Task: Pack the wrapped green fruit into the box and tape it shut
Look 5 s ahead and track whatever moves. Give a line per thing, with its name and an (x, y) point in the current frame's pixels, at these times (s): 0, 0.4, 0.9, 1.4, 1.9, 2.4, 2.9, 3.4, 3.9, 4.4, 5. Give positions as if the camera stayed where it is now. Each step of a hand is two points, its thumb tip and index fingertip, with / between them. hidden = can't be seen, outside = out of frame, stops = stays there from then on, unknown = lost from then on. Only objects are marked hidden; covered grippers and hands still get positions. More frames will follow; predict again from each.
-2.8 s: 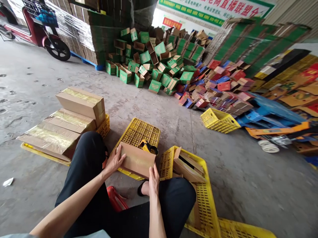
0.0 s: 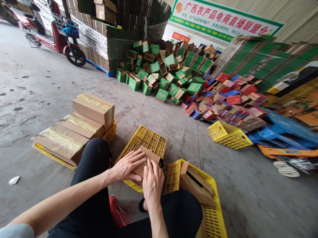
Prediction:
taped brown cardboard box: (148, 162) (146, 158) (146, 161) (145, 163) (144, 164) (142, 164) (130, 158) (141, 170) stops
left hand: (140, 181)/(146, 159) (136, 173)/(142, 164) (133, 173)/(139, 165) (135, 173)/(140, 166) (150, 185)/(155, 173) (148, 189)/(153, 169) (126, 161)/(129, 146) (126, 164)/(124, 153) (125, 165)/(122, 155) (120, 161)/(123, 156) (128, 170)/(127, 157)
right hand: (146, 166)/(147, 157) (138, 160)/(137, 152) (136, 160)/(137, 151) (154, 174)/(153, 163) (156, 174)/(154, 163) (150, 185)/(149, 173) (144, 170)/(141, 162) (155, 179)/(160, 173) (140, 170)/(145, 165) (124, 162)/(124, 154) (140, 182)/(144, 174)

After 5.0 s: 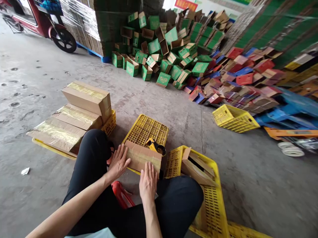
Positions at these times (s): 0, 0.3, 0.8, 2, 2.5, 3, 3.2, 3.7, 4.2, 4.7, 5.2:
taped brown cardboard box: (143, 159) (141, 159) (140, 159) (141, 158) (143, 158) (143, 158) (143, 158) (142, 158) (148, 160) (140, 149) (137, 148)
left hand: (130, 159)/(128, 147) (141, 168)/(141, 156) (152, 169)/(156, 161) (137, 161)/(140, 152) (130, 158)/(129, 145) (126, 152)/(129, 144) (126, 150)/(128, 144) (127, 151)/(123, 143) (132, 150)/(131, 148) (127, 150)/(132, 139) (128, 152)/(134, 142)
right hand: (142, 170)/(146, 162) (149, 174)/(154, 166) (152, 174)/(154, 166) (139, 158)/(141, 151) (146, 168)/(155, 162) (124, 163)/(127, 153) (123, 161)/(125, 150) (159, 169)/(157, 165) (151, 170)/(161, 159) (126, 157)/(126, 148) (135, 153)/(133, 143)

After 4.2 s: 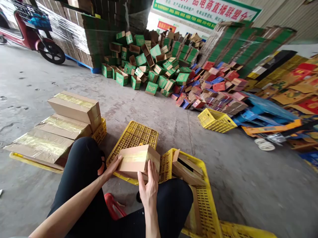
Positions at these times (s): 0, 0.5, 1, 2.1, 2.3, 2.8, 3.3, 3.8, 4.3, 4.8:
taped brown cardboard box: (138, 163) (128, 152) (126, 151) (126, 154) (125, 154) (126, 153) (124, 153) (115, 154) (133, 162) (131, 160)
left hand: (122, 155)/(122, 153) (116, 154)/(121, 143) (117, 156)/(122, 145) (118, 155)/(121, 149) (117, 155)/(120, 148) (138, 169)/(137, 148) (133, 172)/(134, 149) (116, 161)/(114, 142) (118, 159)/(116, 148) (124, 174)/(121, 155)
right hand: (140, 171)/(150, 159) (115, 161)/(115, 152) (123, 156)/(122, 146) (129, 156)/(129, 148) (135, 153)/(136, 144) (138, 147)/(137, 140) (134, 155)/(138, 145) (128, 162)/(128, 160) (142, 169)/(149, 165) (132, 172)/(139, 164)

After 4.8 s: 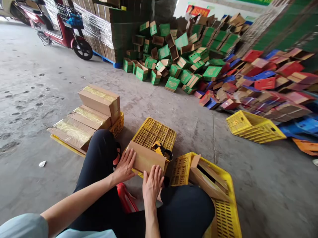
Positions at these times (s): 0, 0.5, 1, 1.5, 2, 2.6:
left hand: (138, 172)/(136, 153) (128, 171)/(133, 155) (125, 161)/(129, 148) (127, 158)/(130, 148) (135, 161)/(136, 150) (156, 181)/(161, 165)
right hand: (146, 172)/(154, 165) (144, 172)/(149, 163) (130, 163)/(129, 154) (130, 157)/(129, 148) (150, 165)/(154, 157) (159, 175)/(161, 171)

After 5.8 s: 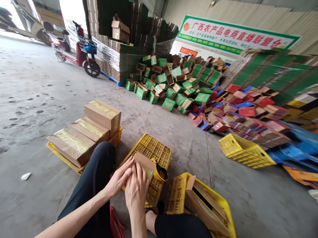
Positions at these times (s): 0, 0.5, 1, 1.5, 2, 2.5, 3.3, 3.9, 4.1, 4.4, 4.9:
left hand: (129, 169)/(133, 158) (125, 171)/(130, 160) (131, 169)/(134, 157) (140, 189)/(143, 166) (144, 194)/(144, 166) (140, 193)/(145, 166) (136, 178)/(136, 166) (134, 183)/(135, 159) (134, 186)/(135, 160) (133, 182)/(135, 158) (132, 186)/(135, 160)
right hand: (130, 173)/(132, 161) (131, 163)/(131, 153) (137, 188)/(140, 173) (145, 177)/(152, 167) (147, 167)/(152, 159) (149, 164)/(151, 160) (146, 174)/(150, 164) (135, 169)/(135, 160) (133, 177)/(133, 166) (127, 175)/(127, 163) (142, 186)/(143, 174)

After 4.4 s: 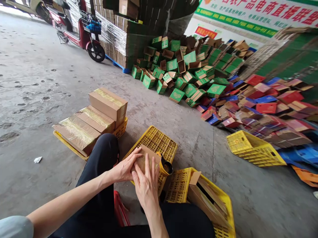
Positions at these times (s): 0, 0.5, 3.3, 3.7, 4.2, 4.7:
taped brown cardboard box: (147, 165) (145, 167) (142, 168) (149, 176) (147, 179) (147, 178)
left hand: (140, 178)/(142, 155) (139, 183)/(142, 156) (128, 165)/(131, 150) (130, 169)/(132, 156) (133, 191)/(143, 178) (135, 190)/(143, 179)
right hand: (134, 172)/(134, 159) (149, 183)/(150, 171) unknown

